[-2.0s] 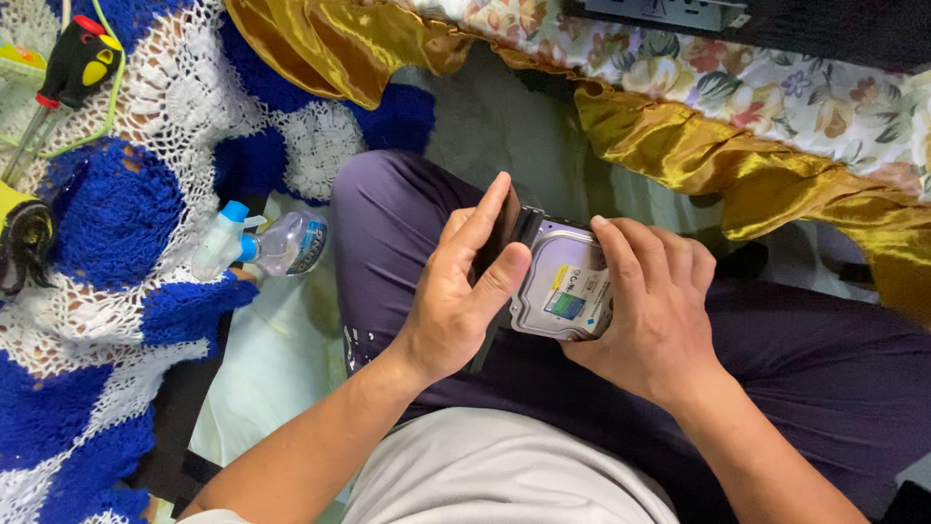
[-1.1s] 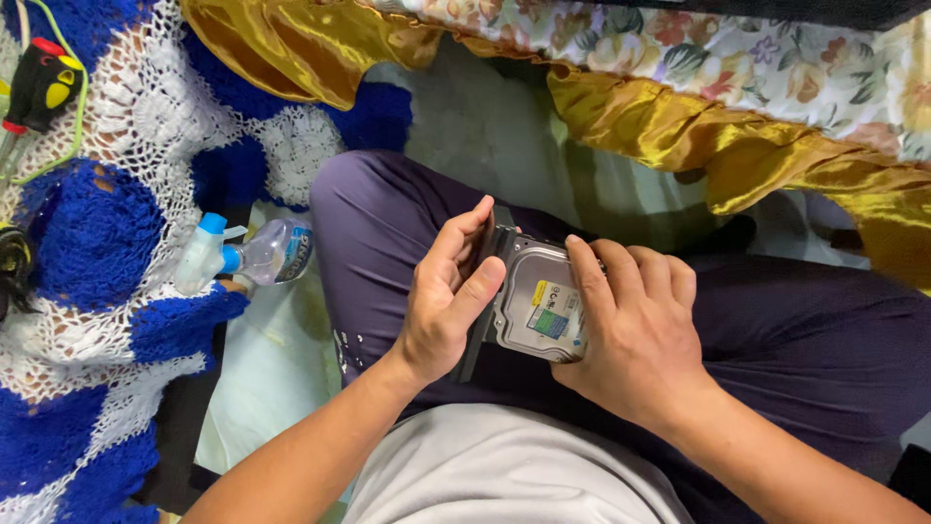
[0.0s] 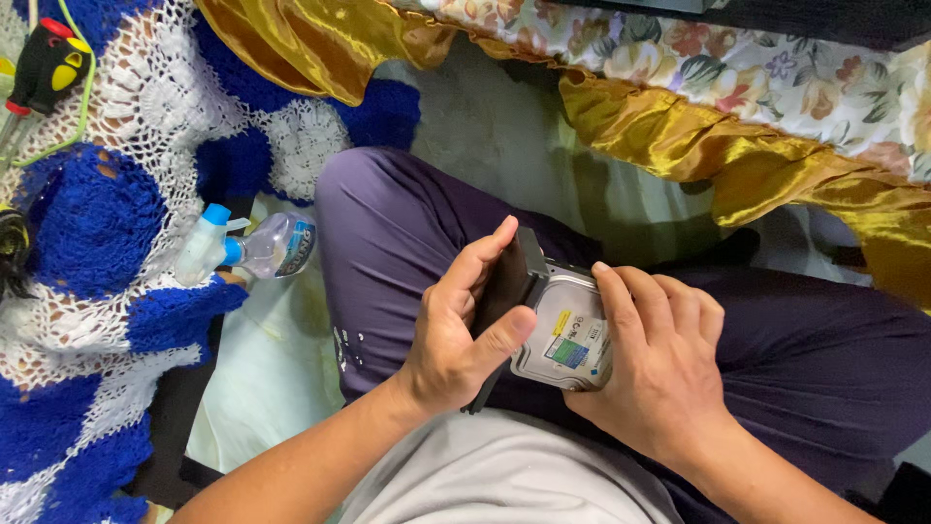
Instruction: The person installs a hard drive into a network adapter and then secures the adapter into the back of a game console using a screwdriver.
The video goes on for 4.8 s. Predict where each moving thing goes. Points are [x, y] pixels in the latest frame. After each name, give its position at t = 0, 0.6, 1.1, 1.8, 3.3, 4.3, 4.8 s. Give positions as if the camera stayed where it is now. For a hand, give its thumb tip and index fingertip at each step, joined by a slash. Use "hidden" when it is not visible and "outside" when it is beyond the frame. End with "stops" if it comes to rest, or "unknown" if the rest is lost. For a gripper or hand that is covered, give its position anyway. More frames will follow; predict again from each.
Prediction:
silver hard drive with green circuit board: [579, 332] [579, 353] [596, 408] [623, 412] [647, 359] [574, 346] [571, 345]
black network adapter with white-marked label: [508, 298] [515, 311] [524, 352] [534, 345] [499, 366] [498, 335] [501, 332]
left hand: [531, 315]/[514, 222] [539, 321]/[531, 240] [531, 358]/[548, 285] [538, 349]/[565, 283] [482, 323]/[557, 341] [495, 292]/[513, 242] [498, 296]/[507, 235]
right hand: [583, 378]/[600, 265] [580, 414]/[607, 286] [616, 418]/[611, 341] [656, 375]/[598, 397] [726, 413]/[618, 326] [573, 417]/[582, 272] [571, 408]/[577, 272]

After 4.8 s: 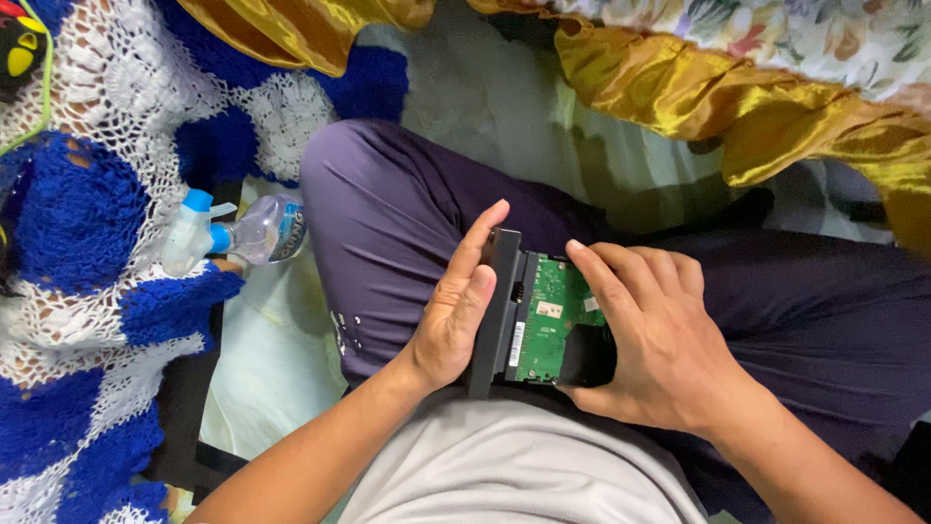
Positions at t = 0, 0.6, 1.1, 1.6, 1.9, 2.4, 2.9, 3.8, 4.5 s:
silver hard drive with green circuit board: [570, 323] [571, 325] [571, 326] [572, 323] [572, 324] [568, 326] [586, 275] [592, 236] [572, 231]
black network adapter with white-marked label: [496, 313] [498, 316] [498, 317] [496, 313] [495, 314] [483, 324] hidden outside outside
left hand: [490, 276]/[499, 208] [501, 276]/[510, 217] [504, 275]/[516, 217] [505, 269]/[516, 213] [505, 273]/[513, 215] [499, 276]/[509, 215] outside outside outside
right hand: [572, 386]/[574, 246] [573, 383]/[571, 249] [577, 388]/[572, 250] [574, 384]/[576, 246] [577, 385]/[574, 244] [570, 390]/[575, 241] [568, 341]/[625, 180] [615, 226]/[619, 177] [546, 308]/[617, 132]

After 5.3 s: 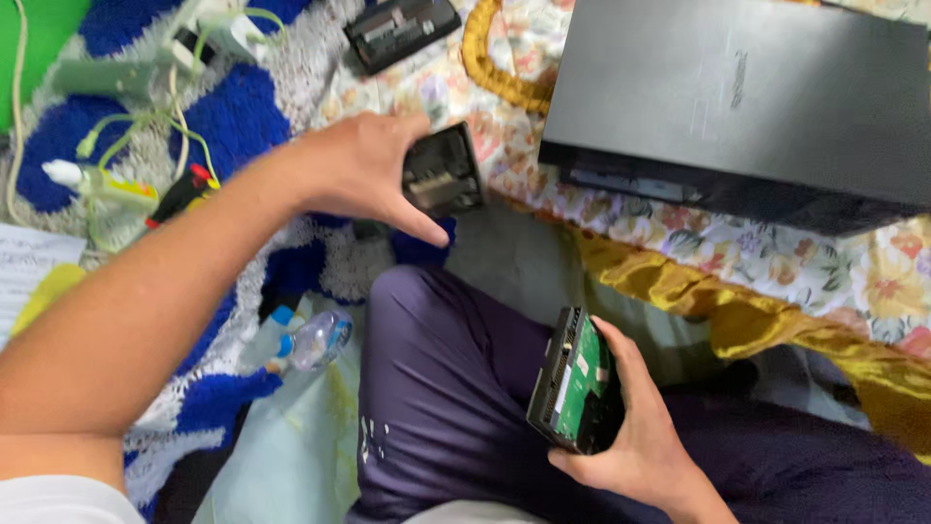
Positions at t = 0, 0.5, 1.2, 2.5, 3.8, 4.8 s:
silver hard drive with green circuit board: [577, 384] [583, 411] [581, 431] [589, 425] [582, 421] [581, 438]
black network adapter with wide connector: [436, 175] [494, 346] [494, 317] [517, 409] [526, 401] [527, 422]
left hand: [429, 236]/[419, 157] [501, 332]/[515, 309] [459, 288]/[511, 287] [524, 394]/[542, 334] [541, 389]/[543, 327] [541, 411]/[537, 352]
right hand: [559, 455]/[593, 320] [564, 483]/[593, 347] [576, 513]/[576, 369] [582, 494]/[598, 361] [570, 483]/[597, 360] [576, 495]/[587, 374]

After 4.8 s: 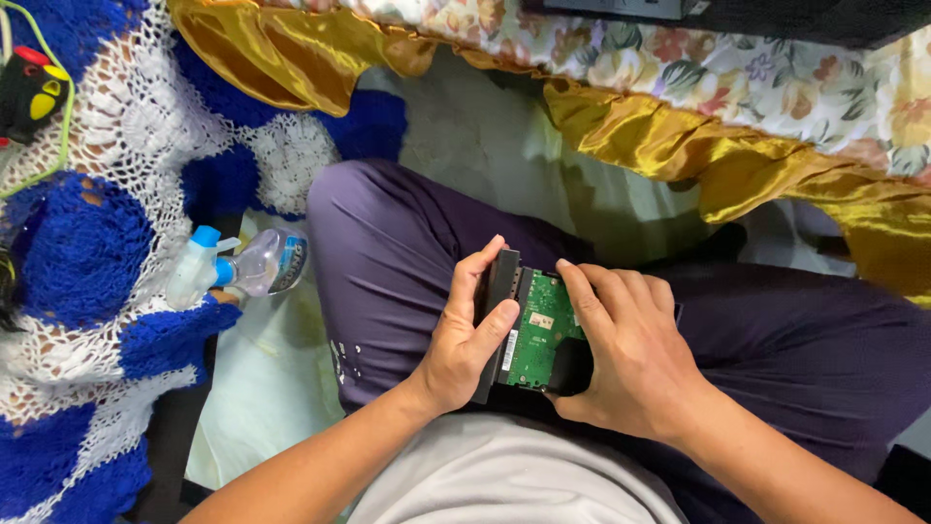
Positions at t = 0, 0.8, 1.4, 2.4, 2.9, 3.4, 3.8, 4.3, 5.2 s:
silver hard drive with green circuit board: [560, 332] [571, 274] [551, 308] [527, 241] [514, 194] [496, 211] [470, 223] [499, 208] [487, 170]
black network adapter with wide connector: [498, 323] [499, 242] [488, 296] [486, 356] [527, 340] [562, 362] [533, 360] [582, 352] [649, 239]
left hand: [513, 309]/[504, 244] [480, 316]/[436, 225] [535, 319]/[521, 204] [446, 218]/[551, 261] [439, 217]/[560, 239] [406, 200]/[484, 119] [329, 166]/[463, 80] [335, 150]/[482, 52] [319, 204]/[376, 39]
right hand: [557, 389]/[562, 262] [566, 325]/[595, 215] [560, 387]/[522, 228] [487, 387]/[548, 136] [479, 330]/[517, 107] [466, 304]/[558, 97] [752, 256]/[689, 177] [770, 253]/[646, 235] [716, 134]/[624, 133]

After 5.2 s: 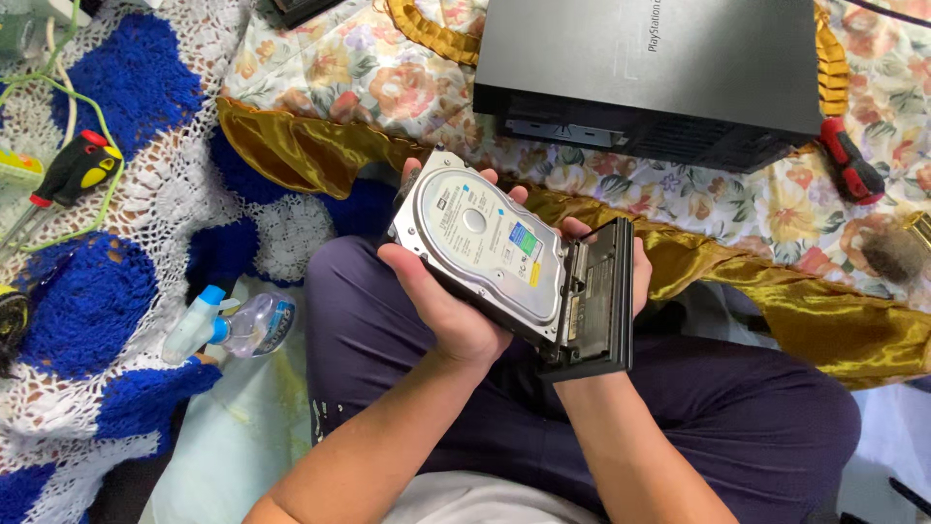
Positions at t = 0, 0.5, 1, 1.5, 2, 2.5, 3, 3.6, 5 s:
silver hard drive with green circuit board: [483, 247] [521, 281] [556, 251] [563, 211] [562, 200] [563, 177] [566, 164] hidden hidden
black network adapter with wide connector: [599, 300] [552, 409] [564, 355] [563, 296] [559, 280] [555, 243] [560, 216] [580, 154] [564, 129]
black PlayStation 2 console: [647, 65] [647, 65] [647, 65] [647, 65] [647, 65] [647, 65] [647, 65] [647, 65] [658, 120]
left hand: [375, 254]/[418, 158] [426, 194]/[547, 178] [489, 195]/[546, 206] [519, 231]/[517, 188] [518, 216]/[518, 177] [514, 181]/[493, 166] [484, 212]/[482, 177] [518, 174]/[484, 149] [535, 129]/[457, 0]
right hand: [640, 235]/[578, 231] [641, 294]/[544, 294] [595, 288]/[568, 256] [597, 242]/[570, 224] [597, 228]/[572, 213] [629, 255]/[599, 210] [588, 239]/[617, 208] [610, 181]/[648, 176] [859, 93]/[913, 99]

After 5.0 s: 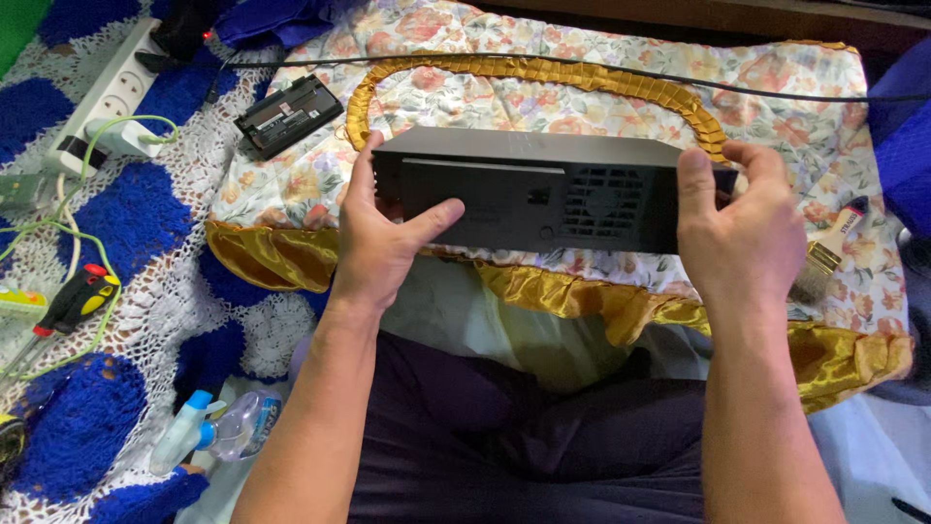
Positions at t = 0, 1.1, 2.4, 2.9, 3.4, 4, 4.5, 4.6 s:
black network adapter with wide connector: [482, 204] [481, 123] stops
black PlayStation 2 console: [553, 189] [554, 130] stops
red and black screwdriver: [726, 203] [726, 203] [876, 113] [690, 53] [688, 79] [659, 75] [611, 90] [612, 80]
left hand: [459, 207]/[390, 123] [510, 202]/[516, 40] [469, 188]/[501, 76] [481, 186]/[460, 77] [476, 176]/[458, 71] [475, 175]/[456, 71] [512, 139]/[522, 73] [509, 138]/[521, 73]
right hand: [688, 155]/[732, 155] [541, 195]/[540, 98] [866, 134]/[901, 129] [716, 57]/outside [692, 92]/[745, 14] [654, 88]/[702, 21] [578, 121]/[630, 44] [579, 110]/[627, 37]

